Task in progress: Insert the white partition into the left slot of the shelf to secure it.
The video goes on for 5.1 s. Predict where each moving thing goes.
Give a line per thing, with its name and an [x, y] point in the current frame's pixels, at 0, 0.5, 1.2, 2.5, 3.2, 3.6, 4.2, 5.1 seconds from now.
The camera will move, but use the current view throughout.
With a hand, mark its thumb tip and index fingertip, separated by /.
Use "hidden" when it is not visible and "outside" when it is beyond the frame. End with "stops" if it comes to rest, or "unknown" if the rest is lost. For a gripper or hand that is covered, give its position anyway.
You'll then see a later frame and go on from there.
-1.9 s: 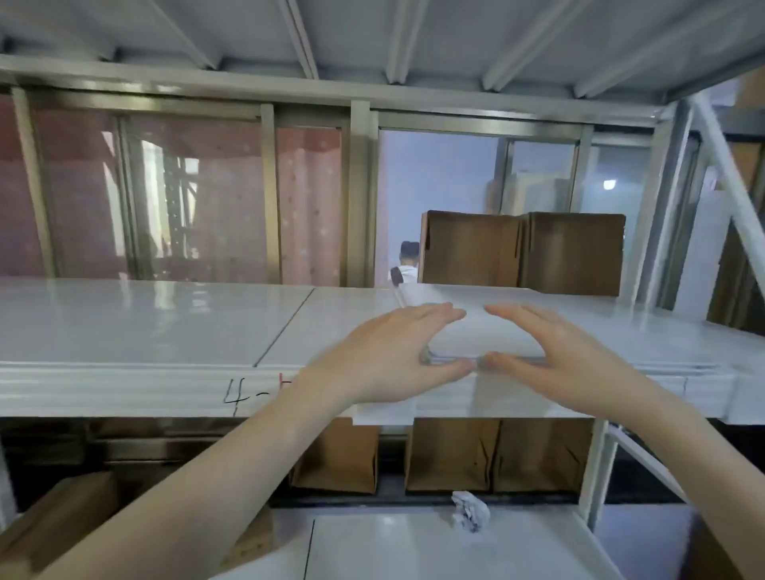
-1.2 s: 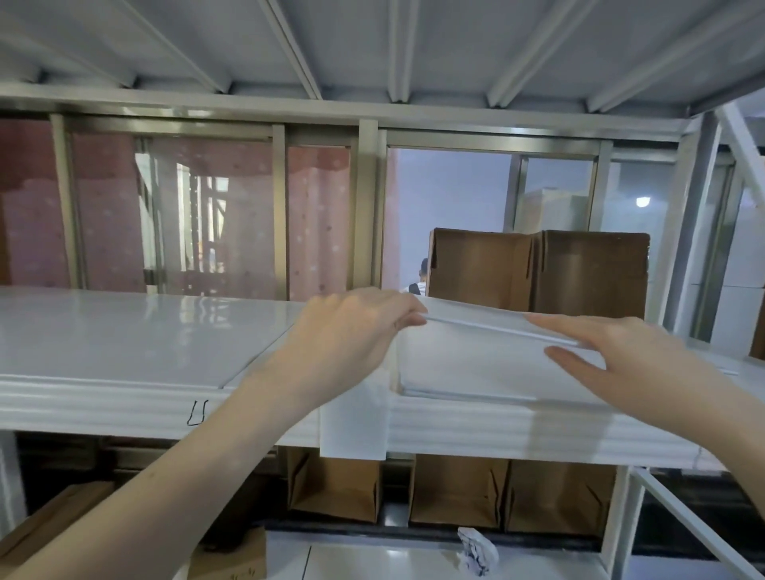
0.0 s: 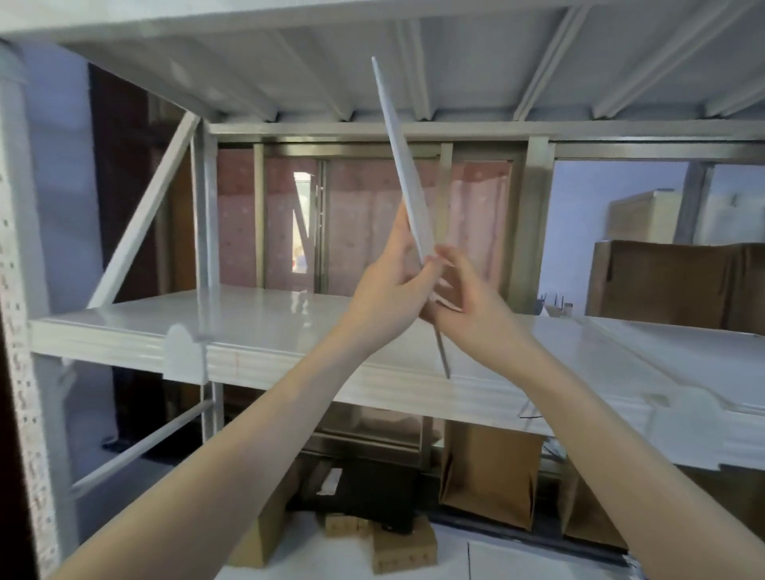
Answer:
white partition panel: [415, 215] [370, 210] [295, 204] [207, 197] [190, 201] [220, 200] [194, 200] [183, 214]
left hand: [446, 254]/[424, 186] [356, 264]/[349, 202] [278, 243]/[289, 195] [211, 229]/[217, 189] [210, 232]/[187, 255] [227, 236]/[197, 254] [207, 236]/[181, 257] [199, 236]/[175, 261]
right hand: [404, 297]/[422, 245] [323, 311]/[353, 257] [252, 295]/[278, 248] [180, 274]/[196, 253] [165, 270]/[180, 291] [198, 286]/[195, 301] [198, 293]/[189, 300] [192, 292]/[183, 304]

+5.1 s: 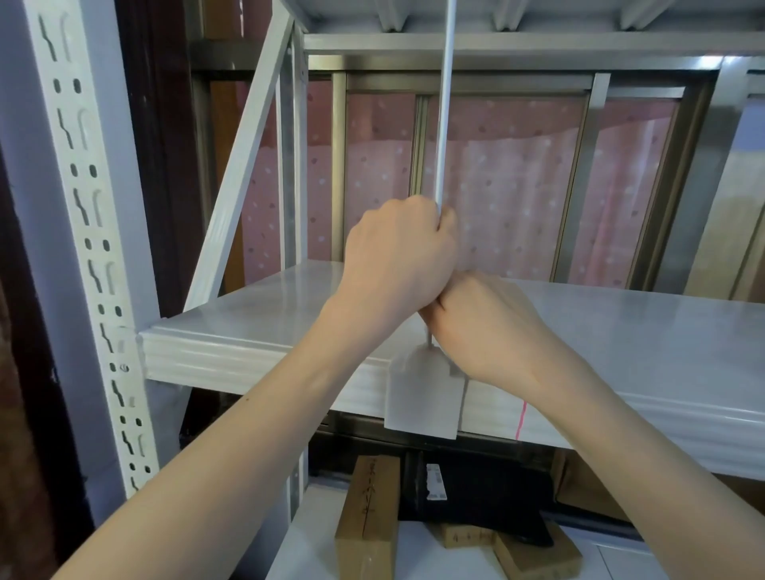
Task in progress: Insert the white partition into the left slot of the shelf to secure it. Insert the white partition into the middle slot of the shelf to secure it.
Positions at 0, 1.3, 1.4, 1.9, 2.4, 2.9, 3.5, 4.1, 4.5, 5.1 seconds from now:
white partition panel: [442, 155] [449, 150] [449, 149] [453, 159] [466, 183] [508, 194] outside stops
white plastic slot clip: [424, 393] [423, 392] [423, 392] [423, 393] [438, 396] [490, 404] [499, 407] [499, 407] hidden hidden
left hand: [439, 197]/[423, 241] [424, 376]/[420, 360] [424, 367]/[420, 357] [423, 356]/[418, 355] [441, 357]/[433, 356] [494, 366]/[486, 366] [528, 337]/[548, 301] outside outside outside
right hand: [423, 290]/[446, 316] [430, 366]/[425, 359] [427, 369]/[423, 358] [436, 363]/[436, 361] [454, 363]/[455, 367] [508, 374]/[500, 370] [592, 368]/[564, 312] outside outside outside

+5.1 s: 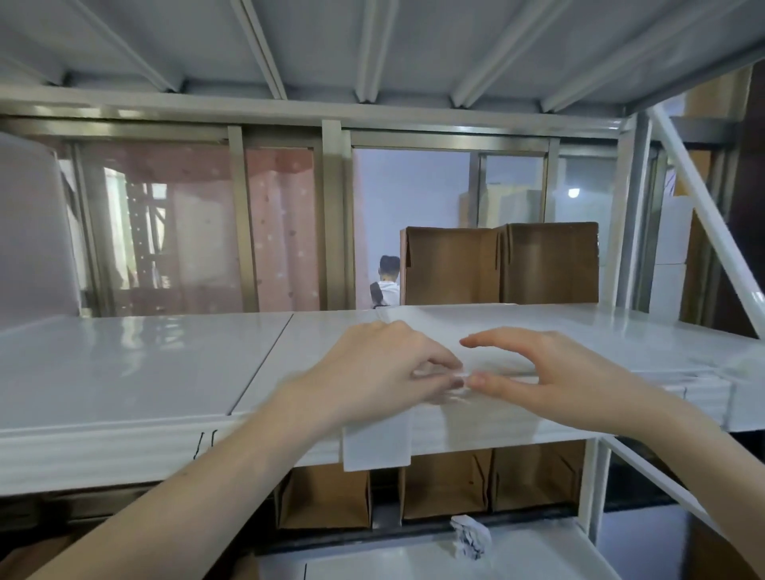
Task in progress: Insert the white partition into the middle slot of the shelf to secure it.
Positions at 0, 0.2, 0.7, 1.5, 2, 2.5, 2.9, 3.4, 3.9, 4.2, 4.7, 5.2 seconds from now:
white partition panel: [526, 335] [523, 340] [466, 298] [298, 195] [339, 196] [357, 192] [360, 193] [363, 200] [349, 199] [363, 200] [365, 207] [366, 214]
left hand: [472, 365]/[473, 353] [444, 326]/[444, 321] [391, 272]/[332, 230] [421, 379]/[369, 263] [383, 345]/[354, 250] [396, 332]/[377, 243] [396, 336]/[378, 249] [388, 346]/[358, 371] [385, 306]/[368, 325] [385, 315]/[361, 342] [385, 339]/[368, 364] [384, 339]/[359, 359]
right hand: [465, 380]/[447, 338] [507, 355]/[480, 320] [502, 315]/[470, 272] [352, 255]/[332, 234] [345, 291]/[353, 305] [372, 280]/[379, 293] [372, 285]/[373, 300] [359, 253]/[400, 289] [364, 261]/[383, 294] [391, 290]/[391, 293] [366, 290]/[381, 328] [363, 303]/[389, 348]

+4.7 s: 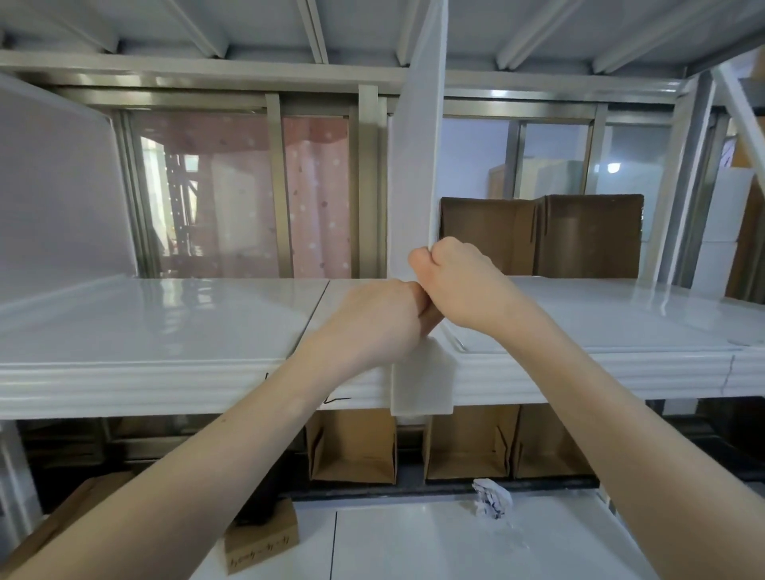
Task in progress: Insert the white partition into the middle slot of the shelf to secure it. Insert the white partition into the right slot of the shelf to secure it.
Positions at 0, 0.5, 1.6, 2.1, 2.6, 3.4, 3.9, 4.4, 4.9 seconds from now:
white partition panel: [416, 167] [415, 178] [414, 180] [418, 185] [386, 182] [356, 179] [356, 192] stops
white plastic slot clip: [422, 380] [422, 380] [423, 380] [420, 379] [381, 381] [349, 382] stops
left hand: [432, 297]/[415, 319] [431, 296]/[405, 316] [433, 345]/[415, 346] [428, 344]/[407, 347] [387, 347]/[365, 350] [351, 350]/[335, 351] [342, 301]/[343, 299] [504, 301]/[522, 264] [649, 339]/[621, 302]
right hand: [417, 248]/[432, 282] [414, 260]/[440, 302] [425, 346]/[423, 342] [419, 347]/[416, 345] [378, 347]/[378, 347] [343, 348]/[349, 347] [350, 320]/[348, 301] [518, 262]/[499, 227] [654, 318]/[624, 295]

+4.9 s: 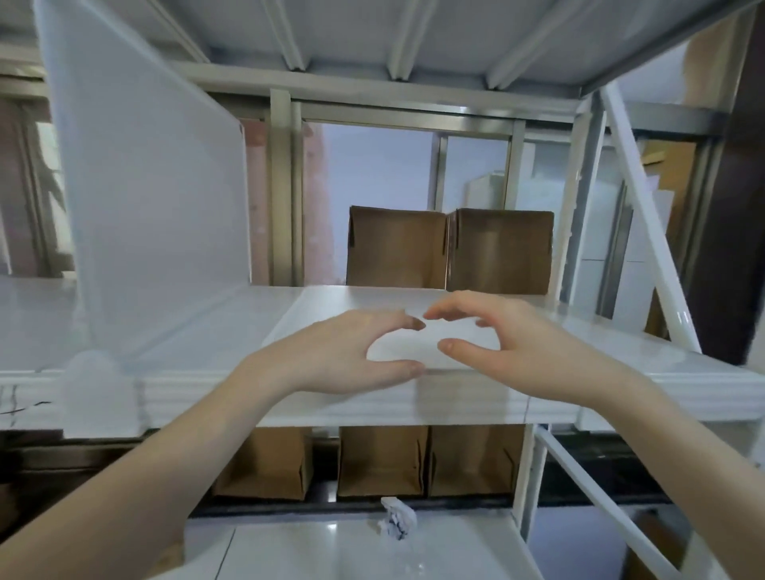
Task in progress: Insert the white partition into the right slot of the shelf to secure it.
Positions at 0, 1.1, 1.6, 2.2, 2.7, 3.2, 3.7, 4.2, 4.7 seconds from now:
white partition panel: [412, 329] [443, 260] [484, 188] [534, 186] [551, 182] [549, 186] [553, 190] [555, 194] [568, 203]
left hand: [430, 362]/[432, 321] [455, 249]/[485, 146] [614, 256]/[542, 212] [648, 225]/[570, 192] [658, 233]/[586, 198] [637, 238]/[590, 211] [614, 231]/[610, 258] [623, 237]/[615, 270] [629, 257]/[624, 291]
right hand: [433, 340]/[417, 314] [512, 300]/[486, 275] [587, 268]/[552, 223] [596, 256]/[566, 252] [595, 259]/[565, 236] [596, 260]/[563, 239] [602, 282]/[636, 301] [605, 296]/[643, 308] [610, 321]/[638, 337]

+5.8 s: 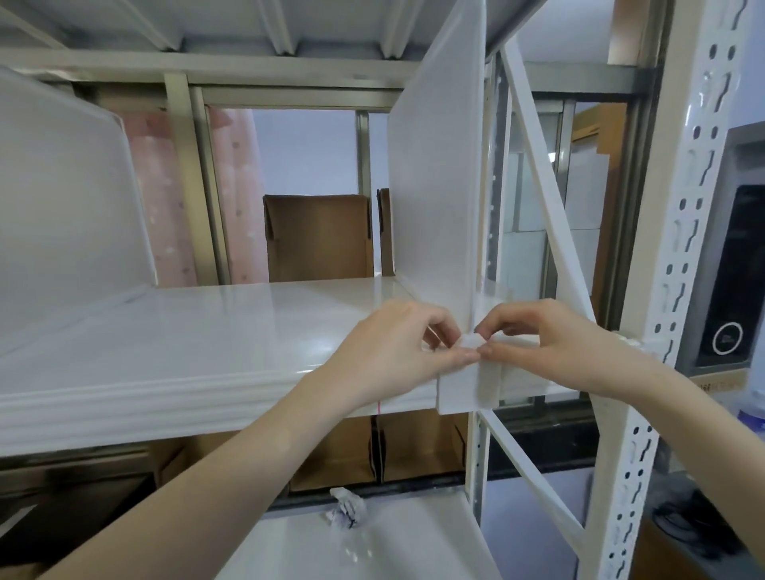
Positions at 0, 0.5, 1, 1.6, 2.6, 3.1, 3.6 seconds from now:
white partition panel: [440, 173] [429, 173] [441, 194] [437, 204] [383, 210] [383, 199] [387, 195]
white plastic slot clip: [470, 378] [468, 377] [467, 376] [467, 377] [408, 383] stops
left hand: [485, 349]/[467, 347] [482, 345]/[461, 347] [478, 346]/[462, 348] [472, 345]/[460, 350] [408, 351]/[394, 356] [403, 355]/[394, 356] [400, 356]/[402, 353]
right hand: [471, 350]/[466, 349] [470, 351]/[463, 350] [478, 354]/[468, 352] [476, 353]/[472, 353] [408, 354]/[415, 355] stops

